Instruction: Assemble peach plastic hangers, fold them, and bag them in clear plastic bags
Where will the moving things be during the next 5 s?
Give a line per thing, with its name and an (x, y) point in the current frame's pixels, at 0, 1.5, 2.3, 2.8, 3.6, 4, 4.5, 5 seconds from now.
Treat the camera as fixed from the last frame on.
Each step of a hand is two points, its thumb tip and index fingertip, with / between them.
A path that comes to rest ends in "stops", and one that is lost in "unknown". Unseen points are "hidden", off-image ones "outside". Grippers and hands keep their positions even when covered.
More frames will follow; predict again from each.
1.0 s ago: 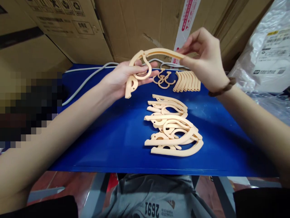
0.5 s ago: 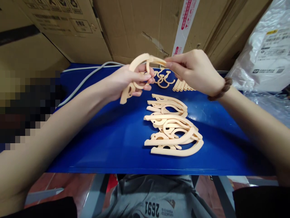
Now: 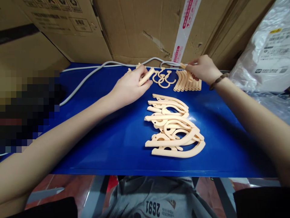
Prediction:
peach folding plastic hanger: (145, 77) (171, 50) (205, 55) (197, 39) (177, 49) (202, 56) (195, 79) (195, 77)
peach plastic hanger arm: (185, 67) (199, 80) hidden hidden hidden hidden hidden hidden
peach plastic hanger hook: hidden hidden (168, 56) (167, 64) (166, 75) (166, 75) hidden hidden
small peach plastic hanger clip: hidden hidden hidden hidden hidden (139, 53) (136, 69) (135, 73)
left hand: (150, 82)/(148, 80) (173, 20)/(167, 39) (171, 59)/(167, 68) (169, 49)/(171, 69) (171, 41)/(170, 60) (135, 48)/(139, 58) (142, 67)/(130, 73) (131, 91)/(125, 81)
right hand: (185, 67)/(187, 74) (176, 32)/(173, 52) (197, 33)/(187, 41) (223, 16)/(221, 16) (178, 51)/(176, 50) (196, 42)/(193, 47) (192, 81)/(187, 77) (189, 84)/(183, 84)

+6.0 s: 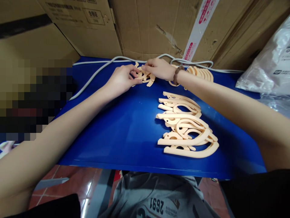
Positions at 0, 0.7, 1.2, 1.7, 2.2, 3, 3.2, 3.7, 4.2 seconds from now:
peach folding plastic hanger: (190, 130) (190, 130) (190, 130) (190, 130) (190, 130) (223, 89) (228, 86) (227, 68) (241, 52)
small peach plastic hanger clip: hidden hidden hidden hidden hidden hidden hidden (173, 59) (157, 74)
left hand: (144, 83)/(140, 75) (155, 85)/(148, 64) (151, 84)/(154, 68) (158, 79)/(155, 65) (161, 78)/(156, 62) (202, 50)/(198, 62) (213, 30)/(202, 49) (182, 44)/(171, 56) (176, 43)/(167, 55)
right hand: (141, 66)/(145, 71) (159, 71)/(156, 69) (150, 64)/(150, 62) (152, 56)/(153, 53) (188, 92)/(184, 91) (219, 47)/(217, 55) (213, 36)/(213, 38) (200, 48)/(197, 57) (248, 11)/(235, 13)

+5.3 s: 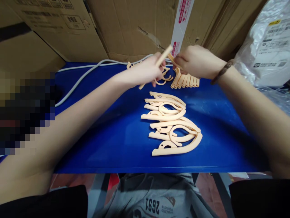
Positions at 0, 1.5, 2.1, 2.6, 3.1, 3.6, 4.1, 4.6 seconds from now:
peach folding plastic hanger: (163, 59) (172, 66) (172, 66) (172, 64) (169, 56) (190, 38) (199, 56) (195, 42)
peach plastic hanger hook: hidden hidden hidden hidden hidden (164, 52) (164, 57) (161, 74)
left hand: (159, 77)/(164, 67) (176, 74)/(177, 69) (177, 74)/(177, 69) (177, 71)/(179, 66) (179, 21)/(177, 55) (176, 26)/(171, 44) (163, 56)/(162, 65) (171, 36)/(168, 64)
right hand: (176, 59)/(177, 70) (182, 70)/(185, 68) (180, 70)/(184, 69) (181, 68)/(185, 66) (166, 44)/(168, 49) (188, 33)/(187, 33) (187, 39)/(181, 47) (210, 13)/(208, 16)

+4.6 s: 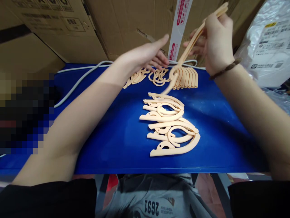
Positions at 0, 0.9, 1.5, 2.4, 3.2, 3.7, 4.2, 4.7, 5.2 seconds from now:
peach folding plastic hanger: (193, 44) (181, 51) (198, 60) (195, 77) hidden hidden hidden hidden hidden
peach folding plastic hanger: (165, 111) (165, 111) (165, 111) (165, 111) (165, 111) (165, 111) (163, 112) (169, 96) (184, 79)
left hand: (169, 38)/(166, 65) (174, 33)/(181, 18) (128, 66)/(128, 65) (130, 63)/(128, 63) (153, 103)/(155, 96) (150, 101)/(155, 91) (152, 99)/(151, 89) (152, 74)/(154, 73) (154, 29)/(151, 38)
right hand: (207, 15)/(205, 18) (171, 45)/(175, 58) (196, 62)/(196, 61) (192, 81)/(185, 81) (191, 79)/(185, 78) (163, 101)/(164, 101) (158, 98)/(159, 98) (154, 78)/(156, 79) (167, 36)/(161, 33)

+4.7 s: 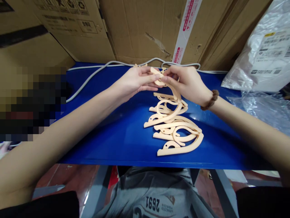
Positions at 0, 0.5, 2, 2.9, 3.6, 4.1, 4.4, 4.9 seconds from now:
peach folding plastic hanger: (174, 97) (189, 81) (156, 67) (149, 72) (146, 69) (165, 62) (184, 42) (193, 62)
peach plastic hanger arm: hidden hidden hidden (200, 74) (197, 75) (200, 81) (200, 81) hidden
peach plastic hanger hook: hidden hidden hidden hidden hidden hidden (163, 55) (172, 47)
left hand: (159, 76)/(161, 74) (164, 35)/(161, 43) (158, 80)/(164, 72) (154, 83)/(158, 79) (154, 84)/(160, 77) (176, 33)/(159, 59) (169, 30)/(163, 50) (171, 42)/(165, 61)
right hand: (161, 79)/(162, 80) (175, 42)/(169, 39) (173, 63)/(169, 61) (194, 67)/(198, 70) (191, 73)/(196, 71) (168, 70)/(164, 72) (187, 46)/(187, 50) (185, 49)/(180, 60)

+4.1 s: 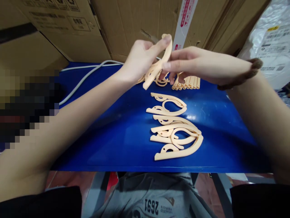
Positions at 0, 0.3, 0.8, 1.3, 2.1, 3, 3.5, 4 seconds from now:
peach folding plastic hanger: (161, 61) (181, 37) (191, 59) (199, 46) (175, 45) (201, 78) (198, 80) (198, 80)
peach plastic hanger hook: hidden (159, 53) (168, 43) (163, 74) (163, 74) hidden hidden hidden
left hand: (173, 27)/(155, 57) (165, 25)/(159, 47) (167, 38)/(162, 59) (166, 60)/(162, 67) (171, 40)/(174, 52) (145, 69)/(133, 68) (144, 81)/(136, 73) (155, 93)/(157, 88)
right hand: (164, 68)/(161, 71) (184, 42)/(185, 47) (183, 46)/(177, 58) (207, 21)/(197, 22) (178, 48)/(174, 54) (201, 79)/(199, 76) (202, 81)/(194, 79) (202, 80)/(193, 78)

